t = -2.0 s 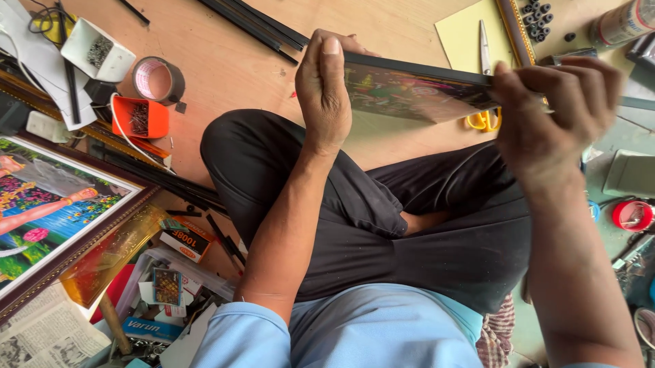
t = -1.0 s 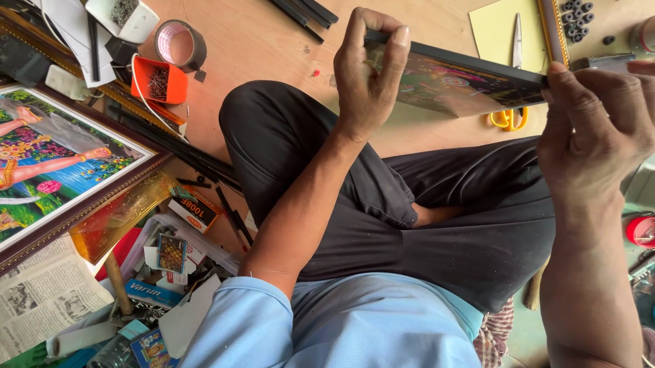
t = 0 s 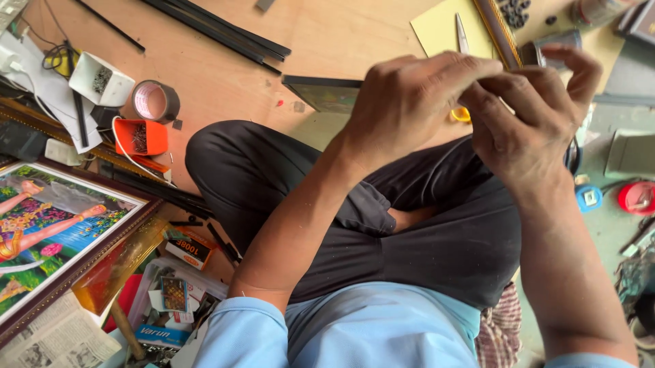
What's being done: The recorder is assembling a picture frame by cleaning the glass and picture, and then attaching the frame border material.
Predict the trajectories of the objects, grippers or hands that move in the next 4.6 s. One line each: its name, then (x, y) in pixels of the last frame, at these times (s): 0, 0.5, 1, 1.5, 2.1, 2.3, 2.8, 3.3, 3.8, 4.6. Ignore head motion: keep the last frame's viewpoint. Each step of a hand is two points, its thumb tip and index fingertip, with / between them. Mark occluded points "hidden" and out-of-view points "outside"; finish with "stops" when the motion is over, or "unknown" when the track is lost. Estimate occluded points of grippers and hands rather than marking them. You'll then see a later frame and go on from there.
long black border strip: (491, 90) (516, 73) (541, 71) (548, 75) (547, 75) (553, 81) (544, 86) (540, 88) (609, 133) (609, 133)
yellow-handled scissors: (463, 49) (463, 49) (469, 97) (482, 85) (474, 168) (480, 154) (489, 127) (483, 127) (479, 95) (463, 70)
left hand: (476, 101)/(496, 65) (481, 75)/(485, 62) (497, 75)/(501, 58) (495, 73)/(501, 59) (510, 77)/(504, 62) (511, 79)/(503, 65) (506, 85)/(500, 71) (503, 80)/(497, 68) (495, 89)/(495, 72) (497, 77)/(518, 22)
right hand: (477, 90)/(469, 92) (538, 119)/(541, 103) (462, 109)/(481, 102) (477, 92)/(470, 92) (452, 223)/(446, 189) (453, 213)/(450, 172) (464, 193)/(471, 154) (458, 191)/(468, 166) (465, 136)/(481, 124) (511, 73)/(503, 65)

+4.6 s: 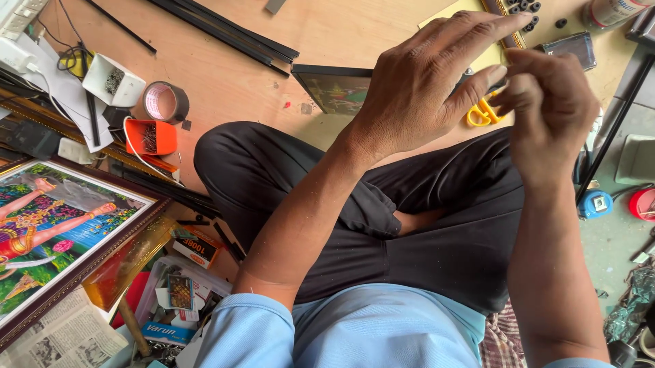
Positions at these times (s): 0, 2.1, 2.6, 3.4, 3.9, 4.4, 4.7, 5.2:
deity picture panel with glass: (346, 90) (419, 78) (414, 81) (398, 83) (374, 83) (365, 82) (365, 82) (398, 89)
left hand: (499, 74)/(518, 19) (404, 63)/(395, 45) (404, 66)/(396, 50) (390, 64)/(386, 51) (379, 66)/(375, 52) (386, 71)/(383, 60) (389, 72)/(386, 63) (396, 74)/(387, 67)

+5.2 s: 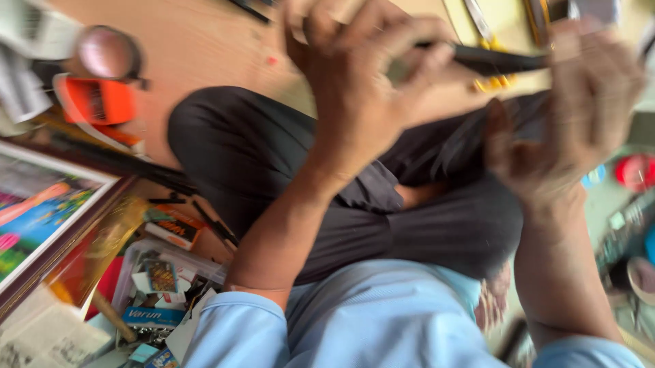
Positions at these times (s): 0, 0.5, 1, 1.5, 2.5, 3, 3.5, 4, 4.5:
deity picture panel with glass: (455, 77) (471, 58) (475, 65) (442, 67) (447, 57) (441, 59) (451, 61) (404, 68) (473, 49)
wooden-handled hammer: hidden (556, 234) (624, 230) hidden (532, 90) (518, 81) (579, 219) (608, 283) outside
left hand: (456, 54)/(445, 43) (458, 45)/(451, 30) (467, 42)/(462, 33) (449, 54)/(448, 44) (432, 41)/(423, 21) (428, 33)/(426, 20) (439, 40)/(435, 20) (496, 81)/(491, 53) (411, 11)/outside
right hand: (510, 92)/(550, 42) (572, 184)/(575, 177) (615, 196)/(609, 191) (598, 136)/(597, 112) (610, 148)/(603, 137) (587, 109)/(586, 71) (652, 147)/(621, 175) (556, 255)/(570, 262) (558, 220)/(565, 234)

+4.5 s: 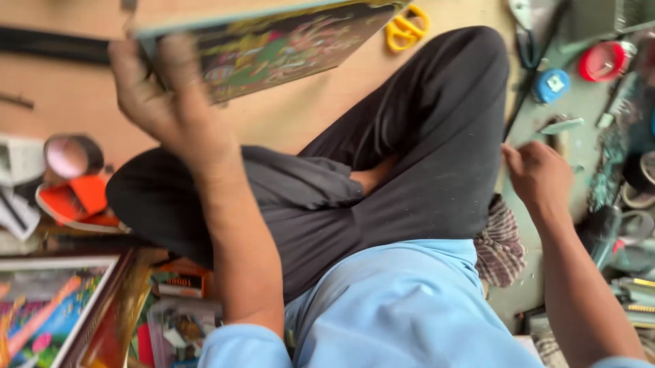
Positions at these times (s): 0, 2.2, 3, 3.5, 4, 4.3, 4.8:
deity picture panel with glass: (281, 49) (323, 66) (256, 73) (255, 93) (259, 93) (256, 91) (215, 99)
long black border strip: (534, 72) (524, 159) hidden hidden (439, 26) (426, 16) (398, 21)
left hand: (192, 47)/(177, 42) (314, 57)/(292, 32) (145, 76)/(163, 85) (136, 80)/(148, 79) (154, 75)/(161, 72) (154, 74)/(160, 76) (127, 117)/(136, 50)
right hand: (510, 149)/(524, 159) (617, 109)/(602, 103) (462, 206)/(458, 183) unknown

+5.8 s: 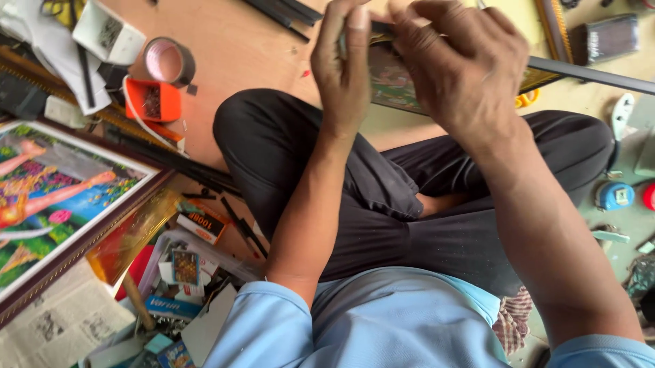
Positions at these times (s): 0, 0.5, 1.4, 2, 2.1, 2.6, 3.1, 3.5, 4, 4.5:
deity picture panel with glass: (394, 77) (442, 77) (424, 65) (430, 58) (433, 57) (420, 65) (361, 76) (357, 77) (363, 75) (354, 79)
long black border strip: (542, 64) (534, 72) outside outside outside outside (570, 45) (543, 45) (597, 35) (572, 46)
yellow-handled scissors: (525, 97) (525, 97) (525, 97) (525, 97) (525, 97) (525, 97) (539, 63) (546, 59) (553, 133) (537, 112)
left hand: (353, 21)/(374, 3) (356, 14)/(367, 25) (598, 94)/(642, 63) (601, 79)/(626, 57) (605, 80)/(631, 55) (592, 70)/(612, 49) (522, 57)/(532, 31) (515, 50)/(521, 24) (542, 47)/(543, 25) (527, 56)/(520, 34)
right hand: (407, 45)/(402, 1) (557, 83)/(544, 74) (579, 107)/(605, 73) (567, 237)/(593, 230) (573, 238)/(588, 235) (556, 93)/(564, 81) (512, 101)/(538, 90) (526, 74)/(518, 70) (483, 190)/(473, 165) (490, 175)/(484, 126)

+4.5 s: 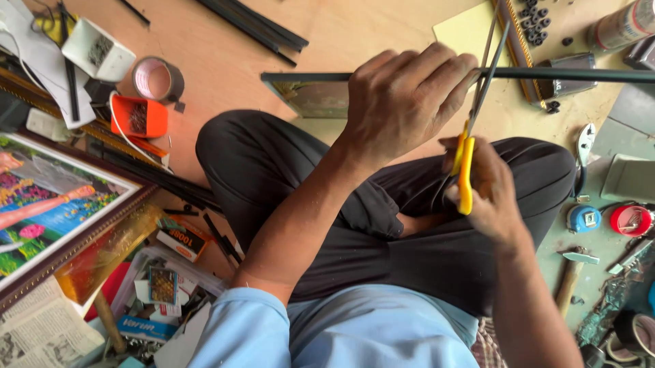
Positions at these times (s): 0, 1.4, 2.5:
deity picture panel with glass: (325, 97) (324, 88) (452, 106)
long black border strip: (507, 73) (475, 74) (475, 74)
yellow-handled scissors: (471, 125) (448, 105) (448, 105)
left hand: (474, 81)/(467, 62) (471, 116)/(475, 46) (459, 87)/(451, 73)
right hand: (451, 188)/(447, 143) (471, 97)/(470, 95) (524, 103)/(528, 100)

